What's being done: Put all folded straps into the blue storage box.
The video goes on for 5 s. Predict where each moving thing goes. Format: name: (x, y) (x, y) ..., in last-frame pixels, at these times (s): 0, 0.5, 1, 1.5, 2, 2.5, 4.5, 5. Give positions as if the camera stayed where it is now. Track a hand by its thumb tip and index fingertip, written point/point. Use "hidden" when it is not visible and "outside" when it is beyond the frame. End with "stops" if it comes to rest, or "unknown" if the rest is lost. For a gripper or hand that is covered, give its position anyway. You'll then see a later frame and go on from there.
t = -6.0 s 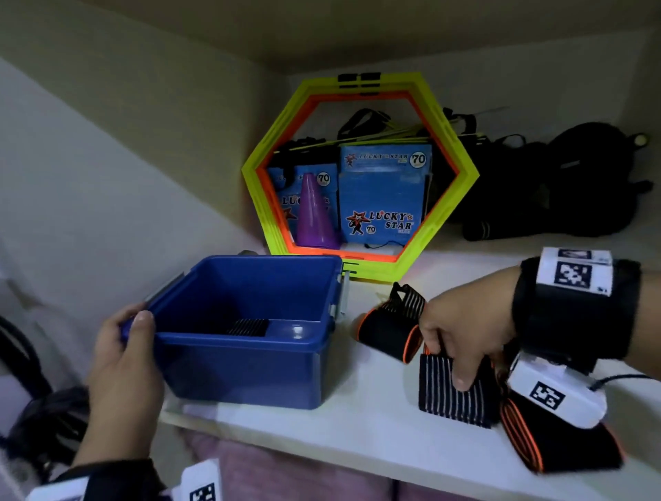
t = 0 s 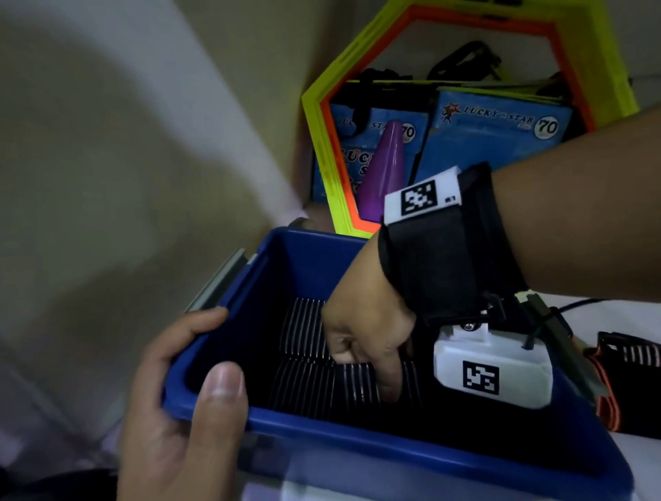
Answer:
blue storage box: hidden hidden (386, 393) (367, 374) (347, 360) (353, 363) (376, 402) (383, 404)
black strap with orange edges: hidden hidden (590, 401) (590, 401) (561, 392) (536, 376) hidden (399, 344)

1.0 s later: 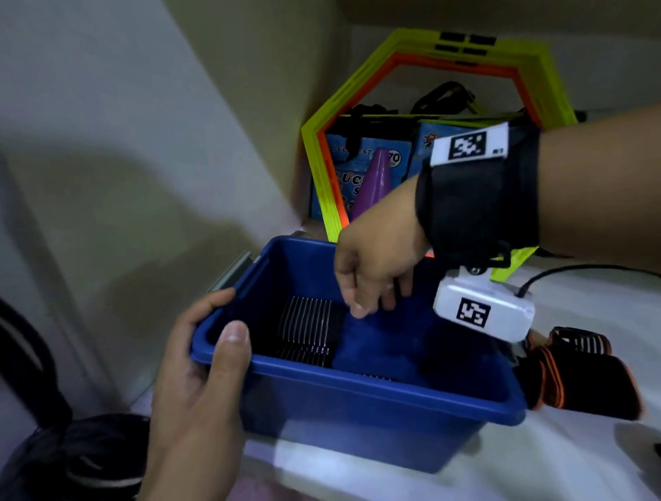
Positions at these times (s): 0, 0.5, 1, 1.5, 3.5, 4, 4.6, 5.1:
blue storage box: (356, 356) (346, 350) (333, 345) (337, 347) (346, 358) (353, 363) (342, 348) (341, 349)
black strap with orange edges: (527, 374) (527, 374) (513, 371) (494, 360) hidden (377, 331) stops
black strap with orange edges: (589, 378) (589, 378) (589, 378) (589, 378) (589, 378) (589, 378) (589, 378) (602, 392)
left hand: (236, 330)/(240, 302) (243, 278)/(252, 268) (221, 312)/(241, 276) (224, 313)/(244, 274) (224, 319)/(241, 269) (226, 317)/(245, 268) (240, 290)/(256, 285) (236, 283)/(255, 284)
right hand: (363, 308)/(364, 302) (550, 325)/(533, 321) (511, 390)/(490, 341) (497, 378)/(469, 332) unknown

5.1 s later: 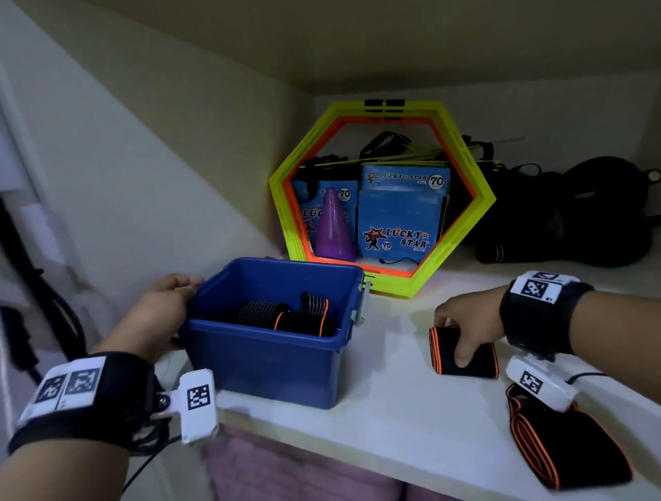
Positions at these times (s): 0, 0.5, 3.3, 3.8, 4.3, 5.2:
blue storage box: (273, 331) (276, 332) (270, 330) (257, 326) (247, 322) (282, 338)
black strap with orange edges: (464, 351) (431, 294) (312, 329) stops
black strap with orange edges: (566, 442) (566, 442) (566, 442) (560, 438) (527, 411) (274, 284)
right hand: (459, 366)/(441, 332) (429, 292)/(421, 270) (419, 303)/(400, 284) (578, 467)/(513, 397) (539, 441)/(510, 397) (267, 288)/(255, 273)

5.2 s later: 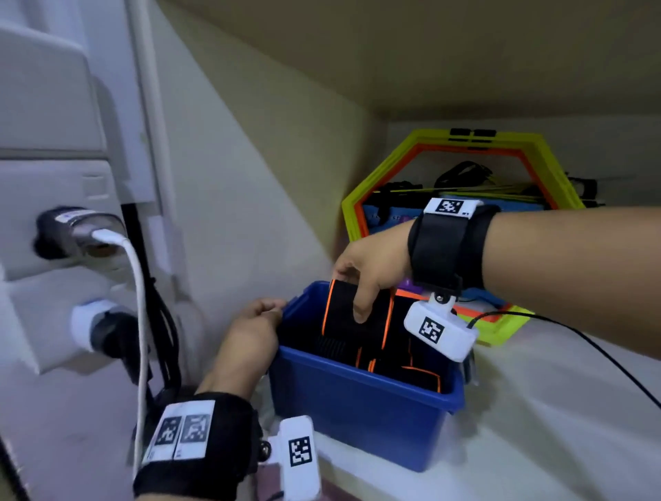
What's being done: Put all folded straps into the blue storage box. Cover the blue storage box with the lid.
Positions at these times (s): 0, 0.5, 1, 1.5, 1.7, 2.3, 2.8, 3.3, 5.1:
blue storage box: (364, 377) (371, 387) (369, 379) (362, 368) (369, 372) (645, 461) outside hidden (631, 436)
black strap with orange edges: (357, 315) (320, 340) (320, 347) (601, 418) stops
left hand: (280, 309)/(291, 310) (277, 309)/(288, 305) (280, 306)/(291, 302) (277, 313)/(292, 309) (289, 316)/(303, 312) (507, 381)/(522, 357) (546, 379)/(552, 341) unknown
right hand: (362, 323)/(346, 304) (319, 353)/(313, 327) (327, 332)/(328, 318) (444, 342)/(451, 322) (460, 347)/(461, 328) outside outside unknown

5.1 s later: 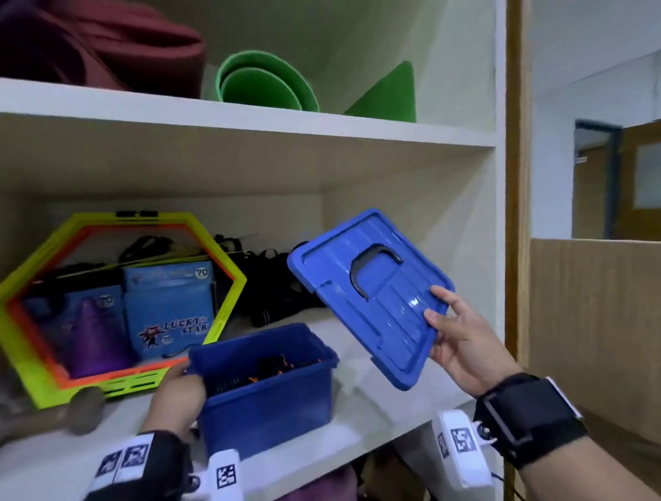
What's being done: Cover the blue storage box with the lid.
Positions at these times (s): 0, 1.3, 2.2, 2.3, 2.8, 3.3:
blue storage box: (263, 387) (273, 400) stops
blue lid with black handle: (372, 294) (259, 358) (248, 362) stops
left hand: (201, 389)/(210, 370) (196, 386)/(194, 374) (174, 370)/(169, 377) (183, 382)/(179, 379) (201, 379)/(188, 382) (202, 374)/(191, 379)
right hand: (426, 312)/(426, 289) (326, 343)/(327, 340) (328, 344)/(336, 332) (333, 337)/(338, 331) (327, 342)/(326, 342) (317, 347)/(325, 343)

